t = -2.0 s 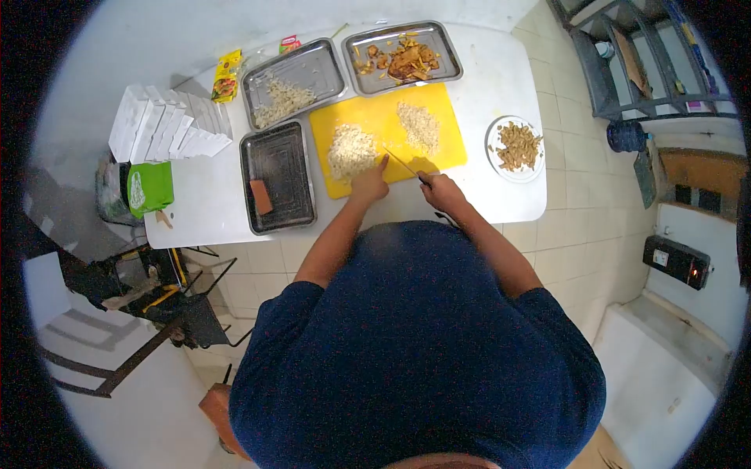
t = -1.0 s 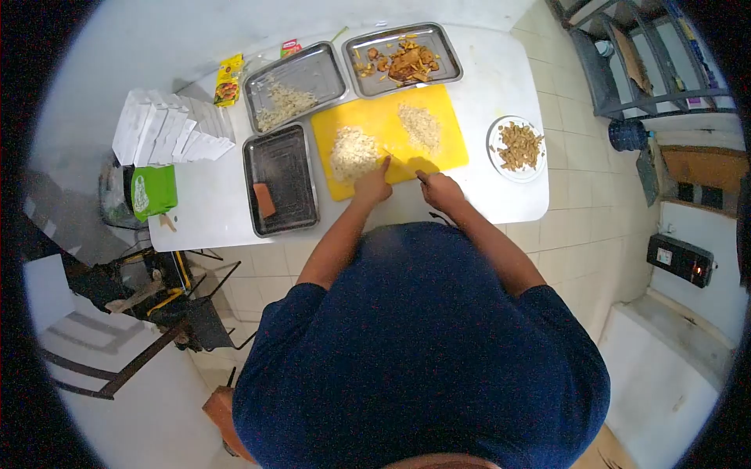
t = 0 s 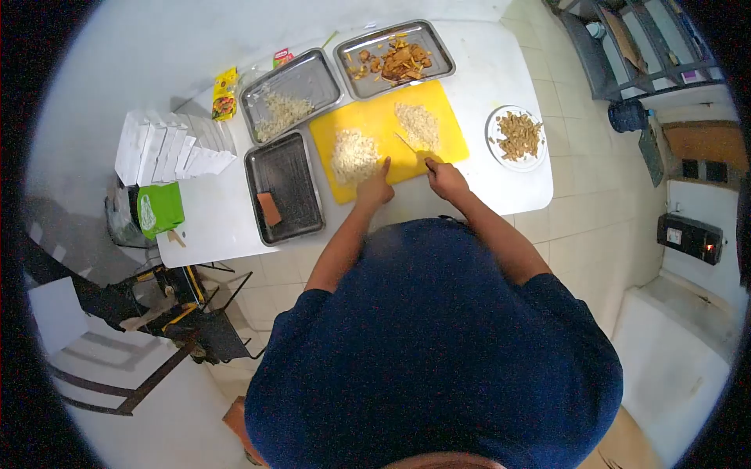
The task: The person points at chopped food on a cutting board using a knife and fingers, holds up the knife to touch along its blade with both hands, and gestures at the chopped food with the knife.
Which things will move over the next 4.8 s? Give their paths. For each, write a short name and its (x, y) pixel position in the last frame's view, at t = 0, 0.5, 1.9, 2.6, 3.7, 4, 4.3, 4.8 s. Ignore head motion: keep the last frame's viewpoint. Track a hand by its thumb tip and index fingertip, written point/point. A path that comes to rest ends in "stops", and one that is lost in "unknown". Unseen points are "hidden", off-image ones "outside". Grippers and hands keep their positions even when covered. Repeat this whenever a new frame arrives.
black-handled kitchen knife: (420, 157) (423, 151) (419, 150) (421, 157) (426, 168) (437, 164) (439, 158) (432, 143)
right hand: (429, 174)/(426, 164) (434, 168)/(428, 158) (426, 165)/(423, 153) (429, 171)/(425, 160) (437, 180)/(436, 172) (451, 177)/(453, 173) (452, 171)/(457, 169) (446, 155)/(452, 153)

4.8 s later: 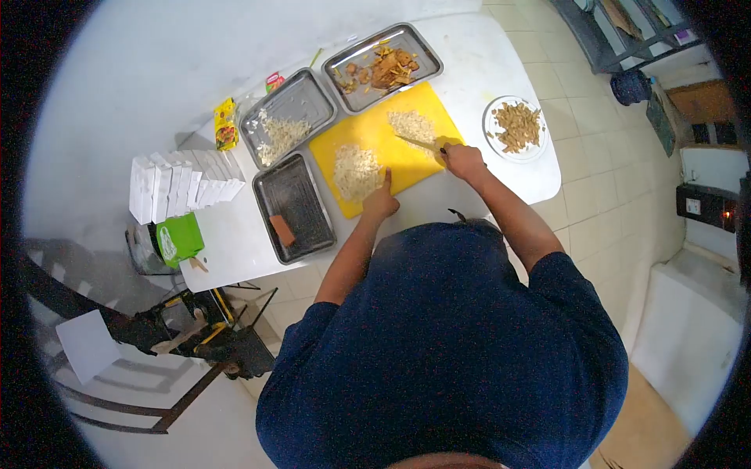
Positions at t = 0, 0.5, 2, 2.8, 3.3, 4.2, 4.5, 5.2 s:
black-handled kitchen knife: (428, 147) (428, 149) (435, 143) (436, 130) (435, 132) (430, 143) (431, 152) (429, 143)
right hand: (443, 157)/(450, 154) (446, 161)/(449, 158) (450, 153)/(453, 148) (453, 134)/(457, 135) (451, 137)/(459, 138) (443, 150)/(454, 152) (446, 161)/(456, 161) (441, 153)/(450, 151)

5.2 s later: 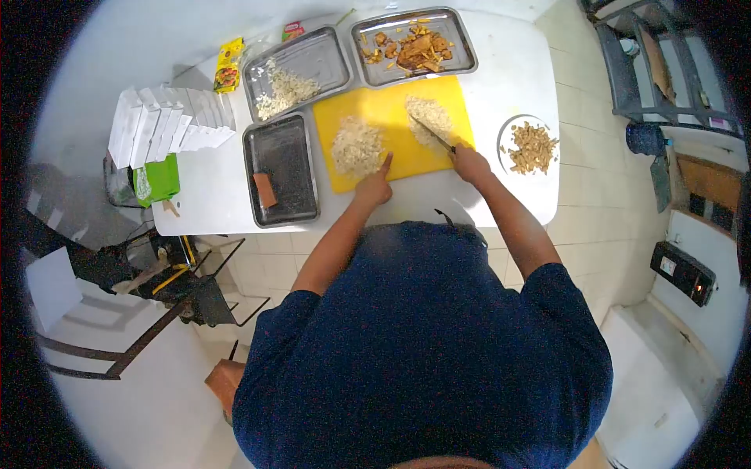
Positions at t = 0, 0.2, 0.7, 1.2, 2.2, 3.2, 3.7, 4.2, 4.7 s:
black-handled kitchen knife: (440, 140) (448, 142) (440, 141) (439, 143) (432, 146) (436, 149) (432, 153) (435, 151) (436, 159)
right hand: (450, 154)/(459, 153) (458, 155)/(468, 156) (451, 156)/(460, 157) (449, 159)/(458, 159) (443, 156)/(452, 157) (447, 160)/(455, 163) (442, 167)/(451, 169) (445, 163)/(454, 166) (445, 171)/(454, 172)

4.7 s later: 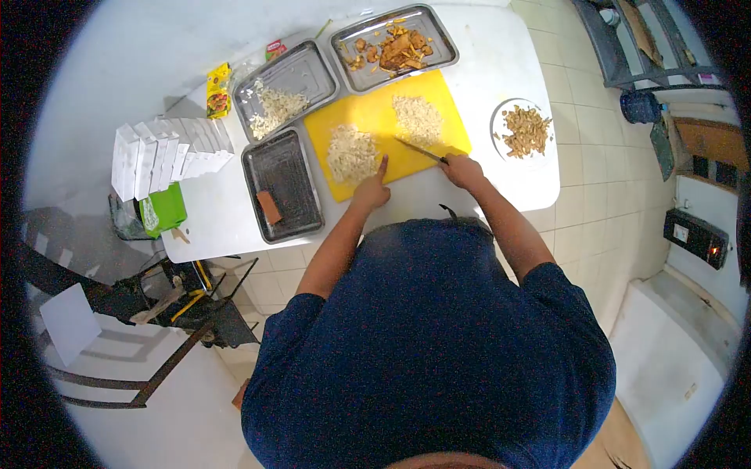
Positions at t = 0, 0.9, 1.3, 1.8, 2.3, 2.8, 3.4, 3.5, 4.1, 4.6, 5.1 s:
black-handled kitchen knife: (431, 155) (449, 155) (452, 161) (441, 153) (448, 147) (463, 142) (439, 141) (433, 143) (444, 157) (441, 162) (428, 175)
left hand: (383, 192)/(383, 155) (407, 157)/(438, 137) (397, 145)/(411, 110) (418, 177)/(433, 148) (415, 168)/(436, 140) (395, 158)/(408, 125) (379, 146)/(402, 128) (378, 147)/(403, 127) (418, 176)/(419, 136) (420, 182)/(433, 141) (402, 196)/(404, 171)
right hand: (441, 165)/(451, 166) (449, 169)/(458, 179) (453, 175)/(462, 185) (451, 167)/(462, 157) (462, 162)/(469, 153) (479, 165)/(489, 154) (449, 166)/(462, 160) (445, 168)/(459, 163) (446, 165)/(449, 173) (443, 173)/(448, 178) (434, 188)/(438, 191)

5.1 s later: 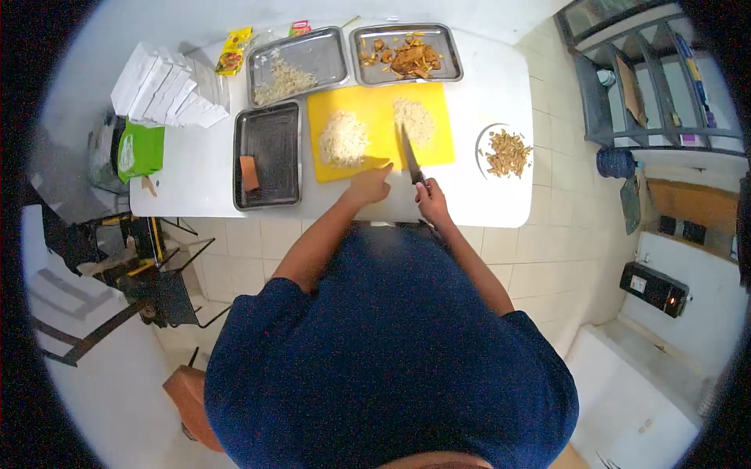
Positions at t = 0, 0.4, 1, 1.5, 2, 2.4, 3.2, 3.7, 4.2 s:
black-handled kitchen knife: (414, 170) (401, 182) (404, 184) (417, 173) (414, 170) (412, 165) stops
left hand: (384, 186)/(392, 163) (352, 168)/(350, 169) (368, 167)/(365, 165) (380, 150)/(380, 139) (378, 162)/(381, 140) (376, 163)/(380, 141) (375, 167)/(379, 140) stops
right hand: (418, 183)/(421, 188) (410, 192)/(416, 197) (415, 195)/(420, 201) (426, 185)/(431, 187) (422, 187)/(423, 175) (419, 184)/(419, 169) stops

